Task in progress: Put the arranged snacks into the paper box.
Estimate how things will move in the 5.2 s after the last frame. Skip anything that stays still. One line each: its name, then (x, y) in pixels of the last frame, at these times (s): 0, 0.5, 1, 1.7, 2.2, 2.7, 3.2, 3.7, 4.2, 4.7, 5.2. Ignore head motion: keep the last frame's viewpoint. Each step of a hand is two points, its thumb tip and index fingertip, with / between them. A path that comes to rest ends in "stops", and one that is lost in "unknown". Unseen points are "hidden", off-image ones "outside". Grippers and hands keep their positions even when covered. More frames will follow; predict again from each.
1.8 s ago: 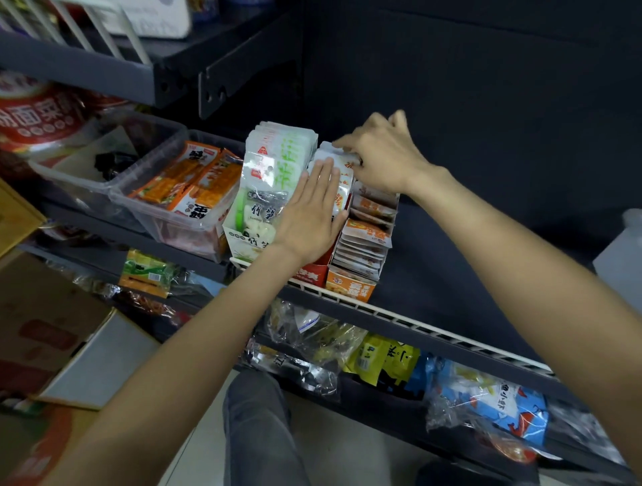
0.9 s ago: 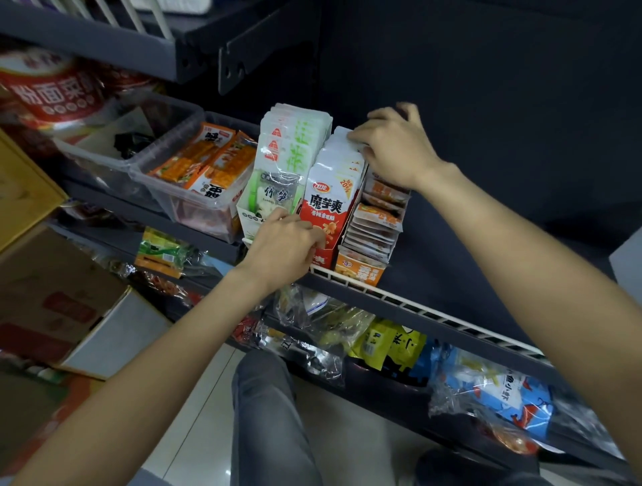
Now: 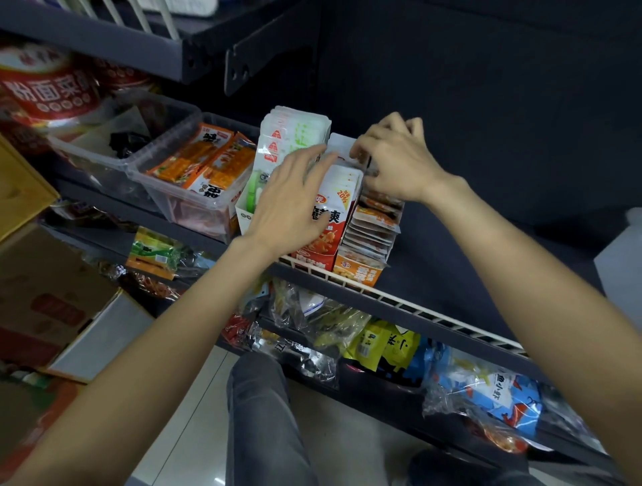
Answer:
stack of red and white snack packets: (335, 196) (331, 198) (332, 195) (332, 198) (332, 194) (333, 187) (339, 184) (340, 182) (342, 181) (341, 184) (328, 179)
left hand: (325, 211)/(330, 155) (316, 215)/(323, 171) (318, 214)/(328, 177) (317, 214)/(333, 174) (313, 216)/(330, 175) (333, 212)/(349, 174) (336, 205)/(339, 159) (351, 201)/(329, 155) (359, 192)/(346, 149) (362, 169)/(353, 133) (361, 157)/(372, 124)
right hand: (363, 169)/(354, 150) (346, 172)/(347, 159) (344, 162)/(348, 172) (339, 164)/(336, 159) (344, 166)/(339, 163) (340, 162)/(338, 166) (365, 162)/(355, 153) (360, 156)/(362, 160) (372, 149)/(364, 146) (378, 155)/(367, 139) (390, 157)/(390, 120)

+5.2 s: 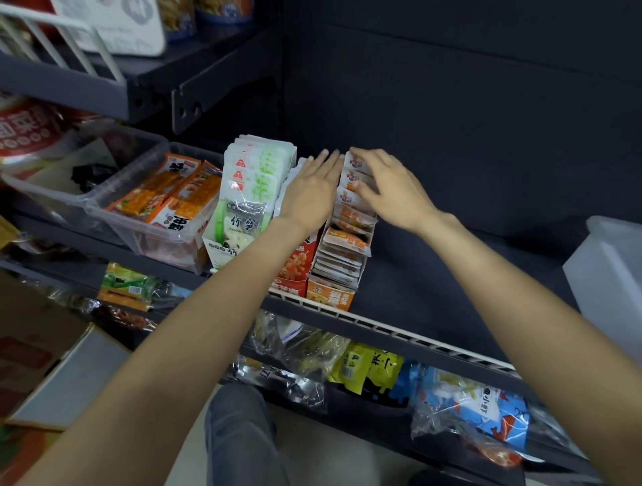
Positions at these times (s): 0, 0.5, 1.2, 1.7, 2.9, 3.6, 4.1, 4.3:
stack of red and white snack packets: (298, 203) (305, 215) (303, 216) (302, 216) (314, 208) stops
left hand: (329, 180)/(337, 148) (322, 193)/(333, 180) (303, 221)/(291, 182) (297, 223)/(285, 188) (348, 232)/(346, 229) (348, 194)/(349, 183) (335, 266)/(353, 227) (335, 234)/(347, 225)
right hand: (355, 180)/(353, 145) (376, 191)/(385, 144) (295, 177)/(292, 172) (295, 176)/(291, 162) (375, 209)/(362, 176) (365, 213)/(369, 177) (367, 195)/(367, 186) (364, 203)/(363, 193)

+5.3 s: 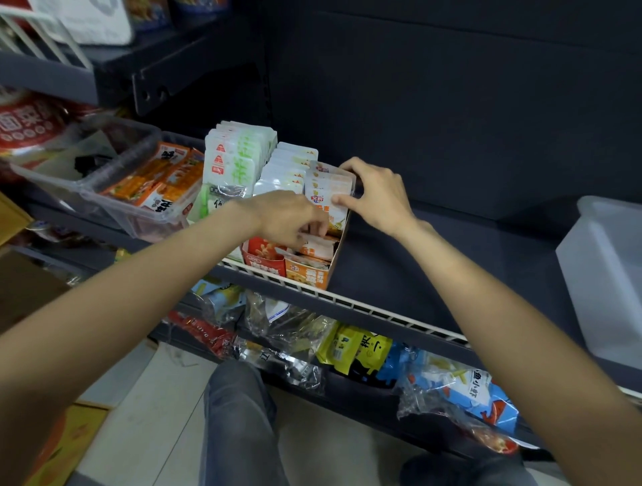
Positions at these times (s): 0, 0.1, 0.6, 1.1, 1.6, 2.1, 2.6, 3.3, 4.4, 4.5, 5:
left hand: (305, 242)/(319, 235) (310, 240)/(317, 234) (312, 221)/(318, 184) (304, 251)/(321, 245) (309, 201)/(316, 190) (329, 229)/(325, 178) (332, 233)/(336, 198) (313, 204)/(332, 194) (307, 239)/(316, 198) (311, 247)/(319, 213) (319, 236)/(323, 192)
right hand: (333, 197)/(340, 172) (334, 199)/(339, 174) (328, 217)/(335, 169) (328, 218)/(334, 167) (345, 191)/(342, 164) (357, 189)/(351, 175) (353, 170)/(349, 165) (348, 177)/(349, 159) (346, 217)/(342, 191) (346, 224)/(342, 198) (337, 221)/(340, 198)

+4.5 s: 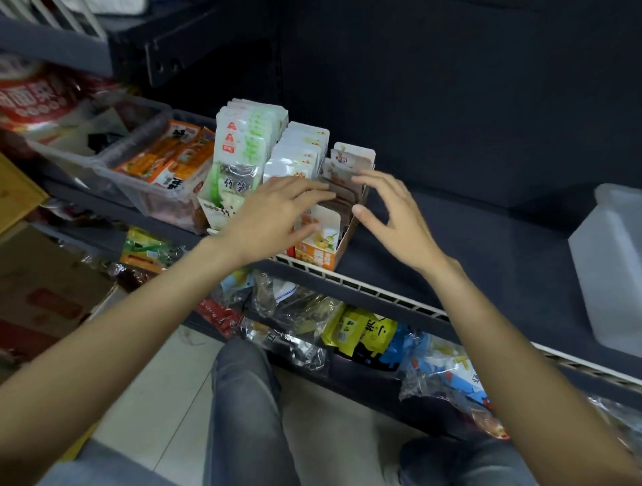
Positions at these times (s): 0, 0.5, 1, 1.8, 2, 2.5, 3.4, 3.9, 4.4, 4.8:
stack of orange and white snack packets: (333, 201) (338, 199) (341, 195) (341, 191) (342, 192) (341, 192) stops
left hand: (320, 227)/(329, 194) (328, 217)/(333, 173) (343, 227)/(341, 188) (337, 208)/(336, 164) (352, 209)/(345, 164) (350, 210)/(351, 171) (341, 210)/(334, 172) (317, 223)/(306, 187) (323, 228)/(309, 182) (326, 224)/(313, 169)
right hand: (355, 205)/(352, 178) (347, 202)/(350, 179) (362, 177)/(365, 169) (362, 165)/(369, 151) (370, 166)/(369, 157) (354, 155)/(353, 150) (367, 164)/(367, 132) (338, 198)/(351, 172) (338, 207)/(344, 177) (357, 169)/(357, 163)

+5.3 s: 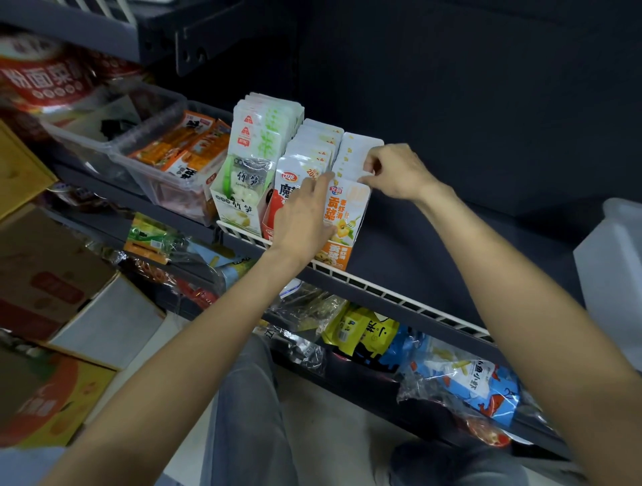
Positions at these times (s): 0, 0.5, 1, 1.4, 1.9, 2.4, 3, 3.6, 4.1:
left hand: (334, 224)/(328, 171) (337, 230)/(334, 157) (337, 233)/(343, 158) (335, 225)/(355, 154) (346, 205)/(337, 160) (361, 188)/(365, 155) (378, 158)/(386, 137) (334, 205)/(337, 165) (335, 222)/(342, 165)
right hand: (359, 180)/(367, 173) (358, 166)/(360, 156) (363, 168)/(367, 159) (371, 153)/(373, 143) (377, 154)/(387, 149) (383, 152)/(379, 157) (373, 170)/(386, 157) (357, 192)/(380, 166) (353, 209)/(376, 174)

